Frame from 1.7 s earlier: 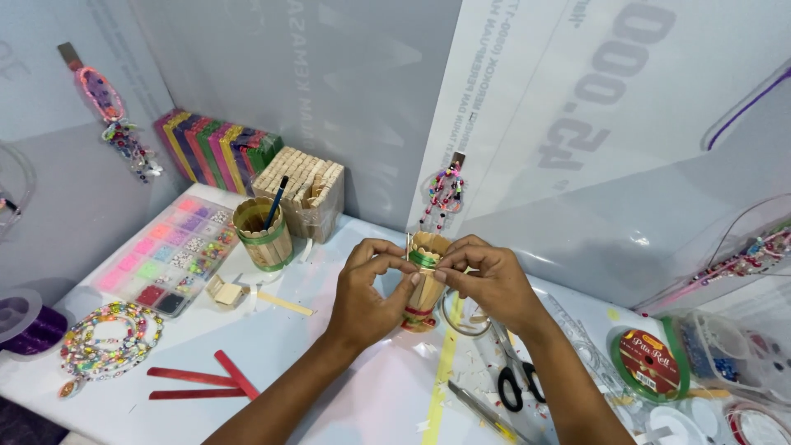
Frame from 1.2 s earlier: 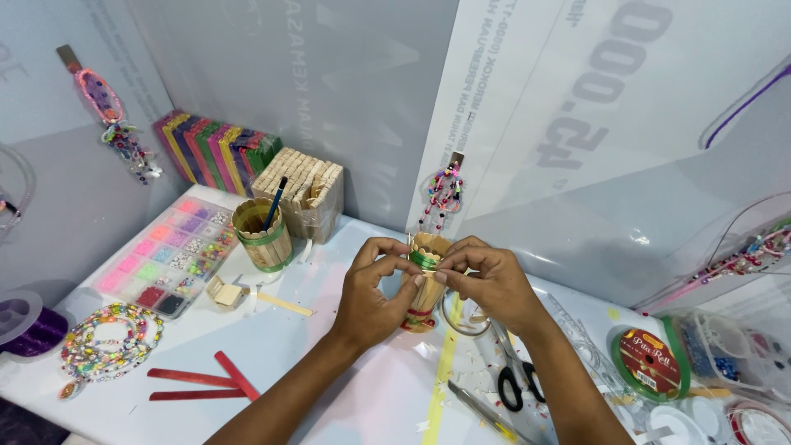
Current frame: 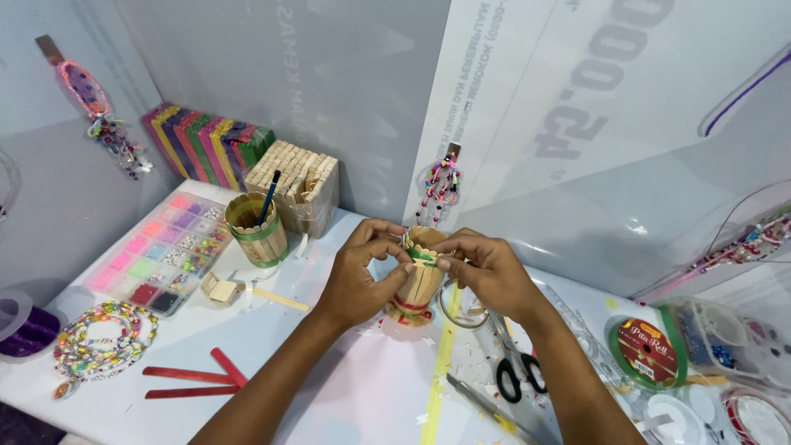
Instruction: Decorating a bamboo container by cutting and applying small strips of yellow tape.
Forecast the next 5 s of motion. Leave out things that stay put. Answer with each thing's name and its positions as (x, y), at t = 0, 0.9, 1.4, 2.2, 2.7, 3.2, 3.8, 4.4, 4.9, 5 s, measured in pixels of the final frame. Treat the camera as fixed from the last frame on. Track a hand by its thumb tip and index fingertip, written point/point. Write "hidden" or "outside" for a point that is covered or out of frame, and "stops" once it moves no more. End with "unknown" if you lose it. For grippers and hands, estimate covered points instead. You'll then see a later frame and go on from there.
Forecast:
right hand: (438, 263)/(431, 250) (438, 264)/(428, 253) (453, 238)/(429, 244) (453, 225)/(427, 244) (434, 251)/(421, 250) (429, 258)/(421, 250) (425, 260)/(422, 249) (425, 260)/(422, 254) (426, 269)/(421, 263) (426, 272)/(423, 266)

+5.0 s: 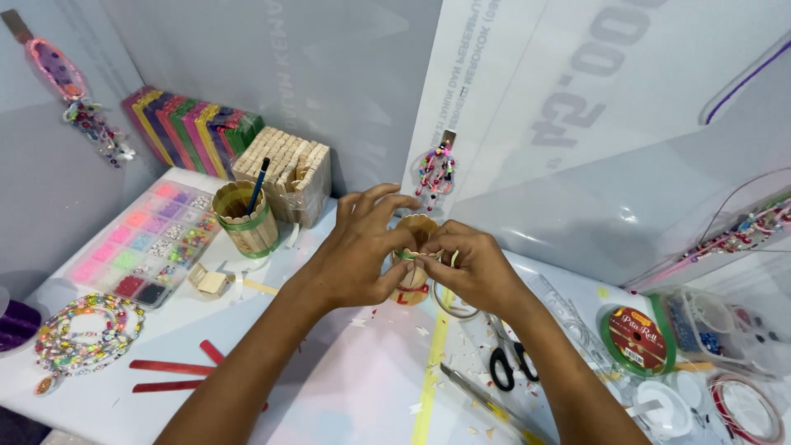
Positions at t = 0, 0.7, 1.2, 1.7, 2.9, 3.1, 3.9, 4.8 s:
bamboo stick container with green and red trim: (413, 262) (415, 260) (414, 266) (421, 275) (427, 271) (427, 270) (444, 248) (442, 281)
left hand: (411, 266)/(408, 253) (409, 267)/(407, 260) (413, 262)/(408, 258) (414, 258)/(402, 257) (409, 274)/(397, 265) (405, 267)/(400, 263) (394, 241)/(397, 198) (434, 295)/(437, 243)
right hand: (421, 262)/(418, 256) (429, 260)/(420, 253) (427, 256)/(421, 253) (417, 296)/(418, 245) (414, 305)/(422, 260) (415, 302)/(423, 258) (426, 276)/(466, 233) (417, 282)/(450, 249)

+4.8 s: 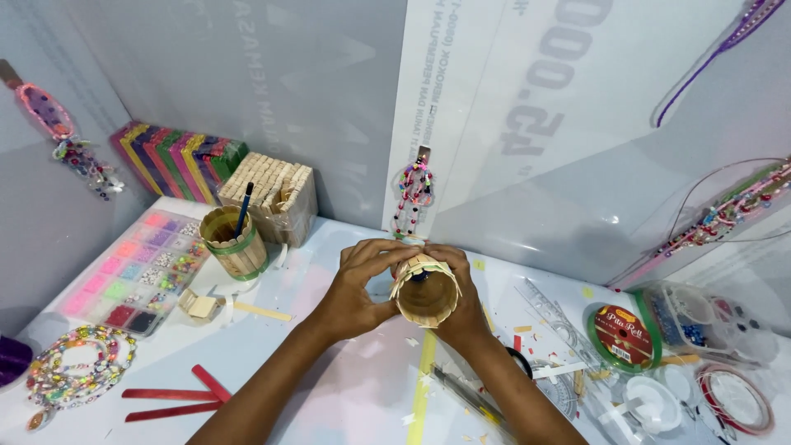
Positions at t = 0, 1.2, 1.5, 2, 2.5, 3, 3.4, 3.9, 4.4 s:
bamboo stick container with green and red trim: (425, 288) (428, 292) (428, 289) (419, 264) (417, 267) (410, 265) (409, 265) (415, 274) (417, 283)
left hand: (418, 303)/(417, 252) (417, 303)/(419, 264) (417, 299)/(415, 258) (426, 295)/(392, 245) (420, 293)/(405, 248) (423, 287)/(393, 248) (424, 285)/(392, 250) (427, 290)/(405, 257) (431, 303)/(414, 263)
right hand: (401, 291)/(431, 257) (407, 297)/(430, 251) (405, 298)/(425, 252) (401, 302)/(404, 263) (408, 314)/(399, 278) (426, 287)/(409, 272) (425, 286)/(406, 261) (449, 255)/(449, 228) (451, 263)/(443, 251)

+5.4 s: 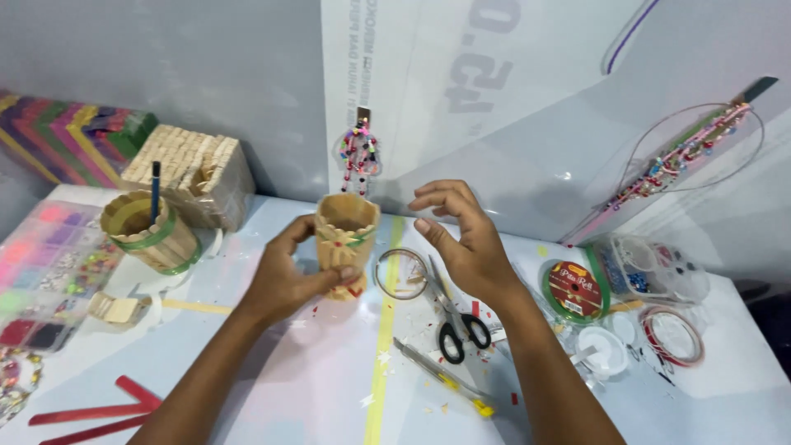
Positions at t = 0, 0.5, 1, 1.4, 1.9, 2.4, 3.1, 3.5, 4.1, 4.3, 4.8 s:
bamboo stick container with green and red trim: (344, 245) (318, 242) (322, 244) (314, 241) stops
black-handled scissors: (451, 311) (451, 311) (451, 311) (444, 304) (468, 288) (425, 307) stops
small pale yellow strip: hidden (363, 238) (363, 238) (363, 238) (363, 238) (363, 238) (360, 244) (357, 249) (336, 268) (323, 280) (325, 282)
left hand: (351, 276)/(338, 224) (331, 281)/(299, 200) (326, 293)/(297, 211) (288, 279)/(292, 264) (368, 319)/(373, 290) (381, 321)/(381, 291) (246, 248)/(246, 223) (276, 265)/(289, 237) (302, 276)/(304, 263) (308, 284)/(307, 281) (320, 292)/(319, 277)
right hand: (419, 222)/(413, 210) (490, 287)/(479, 284) (462, 293)/(463, 292) (444, 312)/(457, 307) (468, 283)/(483, 294) (378, 244)/(374, 239) (354, 239)/(352, 230) (361, 253)/(359, 241) (342, 272)/(342, 263) (338, 281)/(343, 272) (334, 283)/(344, 277)

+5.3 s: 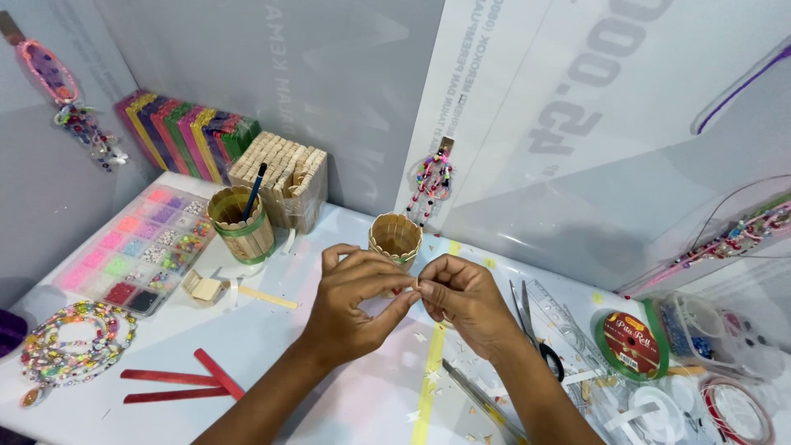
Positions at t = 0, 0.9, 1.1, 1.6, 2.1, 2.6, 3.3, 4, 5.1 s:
black-handled scissors: (531, 334) (531, 334) (531, 334) (531, 334) (531, 334) (532, 337) (535, 340) (532, 340) (475, 370)
small pale yellow strip: (414, 288) (413, 292) (417, 306) (422, 316) (433, 315) (430, 302) (434, 301) (435, 303) (445, 325)
left hand: (416, 295)/(417, 284) (405, 293)/(406, 291) (403, 292)/(411, 283) (423, 318)/(428, 297) (425, 313)/(424, 267) (424, 302)/(411, 253) (425, 299)/(411, 251) (426, 303)/(411, 253) (440, 321)/(423, 260)
right hand: (418, 285)/(423, 283) (424, 299)/(420, 297) (427, 309)/(424, 310) (429, 321)/(430, 327) (449, 300)/(448, 305) (535, 361)/(545, 349) (532, 366)/(546, 359) (535, 370)/(539, 343) (478, 417)/(459, 375)

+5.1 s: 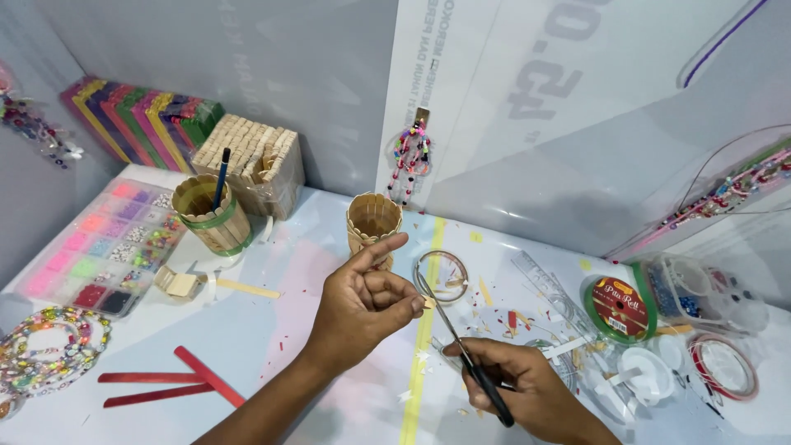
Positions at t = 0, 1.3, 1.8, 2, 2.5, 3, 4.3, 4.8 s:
black-handled scissors: (460, 346) (443, 341) (435, 336) (437, 335) stops
right hand: (466, 391)/(446, 351) (446, 387)/(429, 348) (440, 375)/(419, 342) (439, 378)/(421, 340) (443, 376)/(423, 340) (446, 367)/(422, 339) (445, 380)/(427, 337) (448, 371)/(427, 335)

